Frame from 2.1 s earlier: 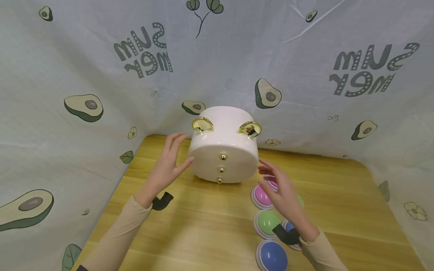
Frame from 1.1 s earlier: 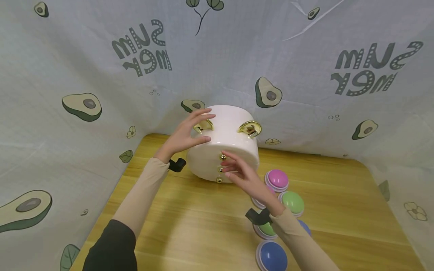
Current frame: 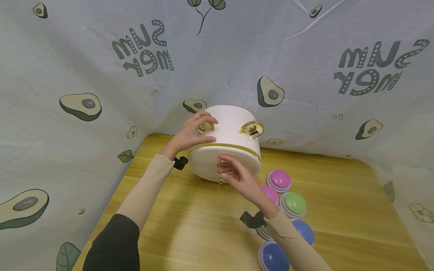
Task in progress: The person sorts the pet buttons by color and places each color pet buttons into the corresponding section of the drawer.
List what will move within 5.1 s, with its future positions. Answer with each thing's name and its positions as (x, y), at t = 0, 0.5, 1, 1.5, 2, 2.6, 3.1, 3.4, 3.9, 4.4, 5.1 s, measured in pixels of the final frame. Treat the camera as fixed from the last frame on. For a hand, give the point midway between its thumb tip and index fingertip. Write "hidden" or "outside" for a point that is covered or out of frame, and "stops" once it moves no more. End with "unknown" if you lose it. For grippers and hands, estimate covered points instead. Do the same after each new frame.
white arched drawer with gold knob: (224, 156) (224, 164) (224, 171) (223, 176) stops
right hand: (228, 167) (228, 179) (227, 194) (227, 204) (226, 206) (245, 210) (285, 212) (292, 223) (293, 243) (287, 257) (283, 261)

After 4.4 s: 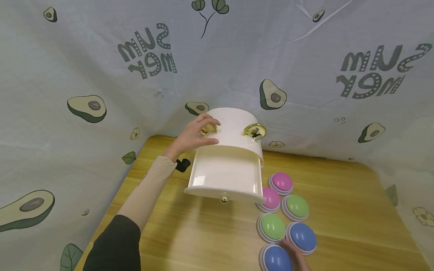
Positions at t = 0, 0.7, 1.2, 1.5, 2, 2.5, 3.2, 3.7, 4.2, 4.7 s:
blue pet button: (276, 260) (276, 259) (278, 255) (285, 249) (295, 218) (283, 193) (240, 170) (220, 163) (211, 164) (208, 165)
right hand: (289, 260) (285, 264) (289, 258) (293, 246) (308, 218) (297, 193) (251, 169) (227, 161) (218, 163) (214, 164)

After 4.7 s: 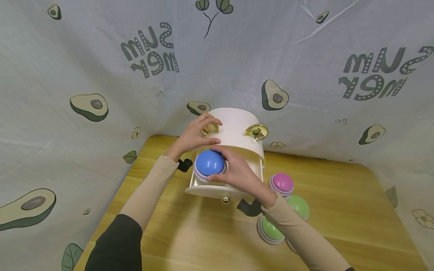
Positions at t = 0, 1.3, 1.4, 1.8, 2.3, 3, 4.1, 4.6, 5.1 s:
blue pet button: (210, 165) (212, 176) stops
blue pet button: (303, 239) (303, 239) (303, 239) (303, 239) (303, 239) (303, 239) (304, 239) (305, 239) (314, 229)
right hand: (216, 164) (262, 160) (271, 161) (307, 174) (332, 197) (331, 225) (313, 238) (313, 238) (324, 229)

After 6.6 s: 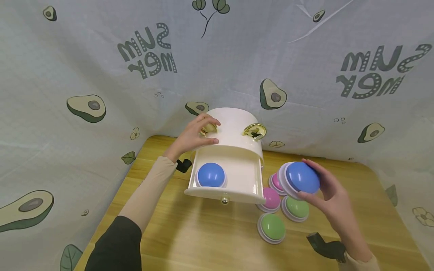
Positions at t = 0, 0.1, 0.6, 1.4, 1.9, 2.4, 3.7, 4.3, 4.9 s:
blue pet button: (300, 179) (294, 176) (268, 168) (246, 167) (242, 174) stops
right hand: (311, 179) (305, 176) (279, 166) (255, 165) (252, 169) (256, 167) (241, 218) (233, 214) (231, 207)

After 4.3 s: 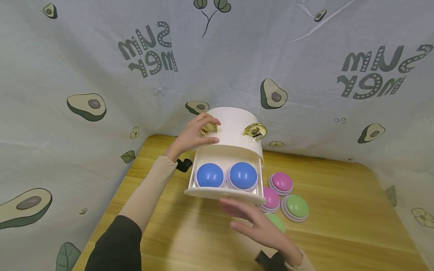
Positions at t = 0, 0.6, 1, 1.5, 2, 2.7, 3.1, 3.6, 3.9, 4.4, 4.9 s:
white arched drawer with gold knob: (226, 178) (226, 176) (226, 172) (227, 168) (227, 162) (227, 154) stops
right hand: (233, 213) (231, 206) (231, 198) (232, 188) (233, 176) (232, 163) (233, 163) (234, 163) (242, 166) (237, 179) (231, 178)

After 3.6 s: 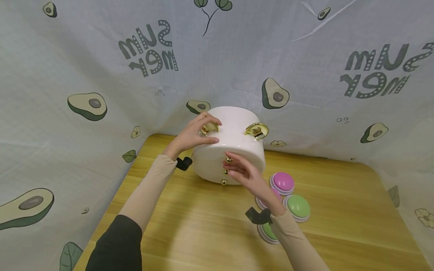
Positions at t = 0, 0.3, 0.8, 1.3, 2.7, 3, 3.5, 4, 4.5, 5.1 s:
white rectangular drawer with gold knob: (222, 169) (222, 169) (222, 169) (226, 169) (227, 171) (227, 173) (226, 178) (225, 183) (224, 187) (225, 190)
right hand: (236, 163) (244, 167) (238, 179) (232, 178) (232, 179) (232, 183) (229, 195) (229, 205) (229, 213) (230, 220)

